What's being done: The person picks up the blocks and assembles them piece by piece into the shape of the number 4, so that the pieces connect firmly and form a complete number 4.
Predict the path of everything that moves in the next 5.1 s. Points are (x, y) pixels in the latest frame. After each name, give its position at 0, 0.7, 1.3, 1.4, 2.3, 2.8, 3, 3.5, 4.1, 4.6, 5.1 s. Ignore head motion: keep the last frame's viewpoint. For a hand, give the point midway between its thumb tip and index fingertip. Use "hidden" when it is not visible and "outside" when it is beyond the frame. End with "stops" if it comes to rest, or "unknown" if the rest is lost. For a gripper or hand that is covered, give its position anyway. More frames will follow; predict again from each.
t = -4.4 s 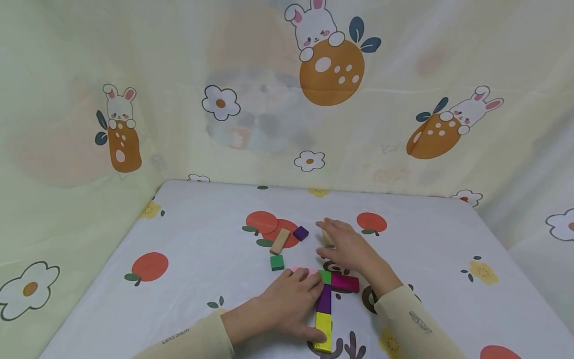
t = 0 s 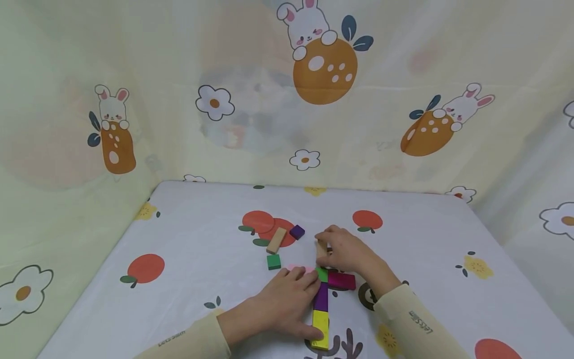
right hand: (325, 247) (325, 251) (325, 254) (325, 254) (325, 255) (325, 254) (325, 255) (325, 254) (327, 257) (324, 280) (321, 282)

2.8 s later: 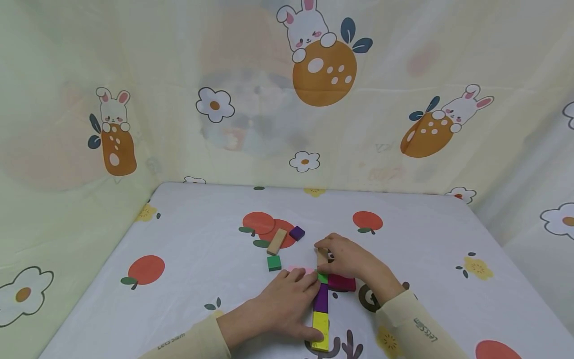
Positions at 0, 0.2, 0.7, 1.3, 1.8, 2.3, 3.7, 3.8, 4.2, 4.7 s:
right hand: (325, 256) (325, 256) (325, 255) (327, 258) (324, 281) (321, 284) (319, 292) stops

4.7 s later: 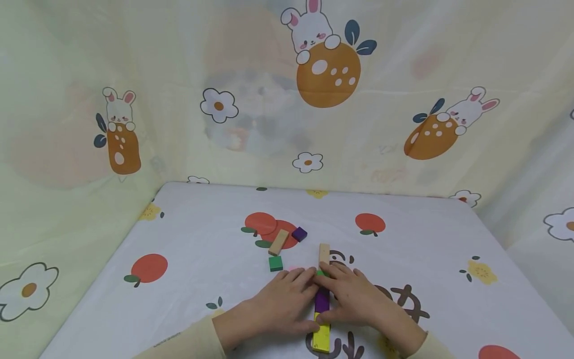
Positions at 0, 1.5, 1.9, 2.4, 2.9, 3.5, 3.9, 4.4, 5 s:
small dark green block: (275, 263) (277, 266) (278, 265) (279, 265) (281, 268) stops
left hand: (329, 300) (290, 266) (289, 265) (289, 264) (292, 266) (294, 269) (294, 268) (295, 268) (298, 278)

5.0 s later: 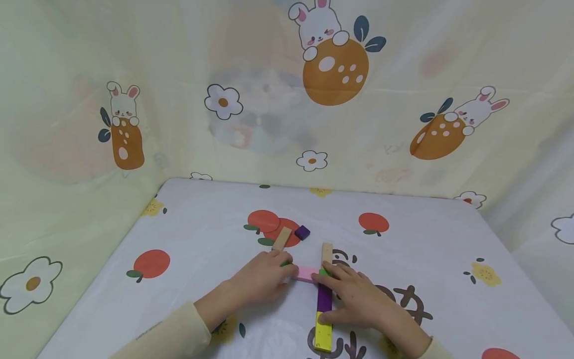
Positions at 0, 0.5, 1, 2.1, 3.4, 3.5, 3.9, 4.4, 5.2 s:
long plain wooden block: (282, 239) (282, 239) (282, 239) (281, 240) (282, 243) (283, 242) (289, 248) stops
left hand: (301, 277) (306, 286) stops
right hand: (321, 294) (322, 294) (322, 292) (290, 236) (289, 239) (291, 241) (296, 247) (299, 250) (299, 251)

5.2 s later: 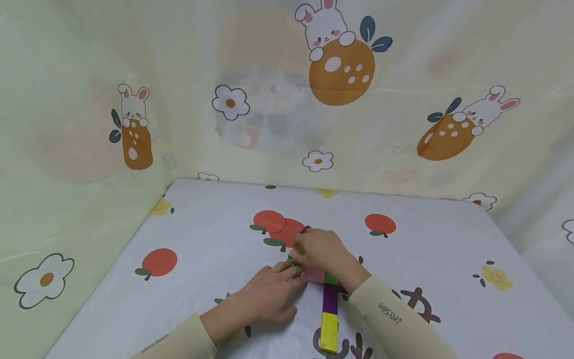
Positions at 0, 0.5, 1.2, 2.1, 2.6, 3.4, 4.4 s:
right hand: (305, 251) (305, 251) (310, 250) (309, 249) (316, 231) (310, 228) (317, 232)

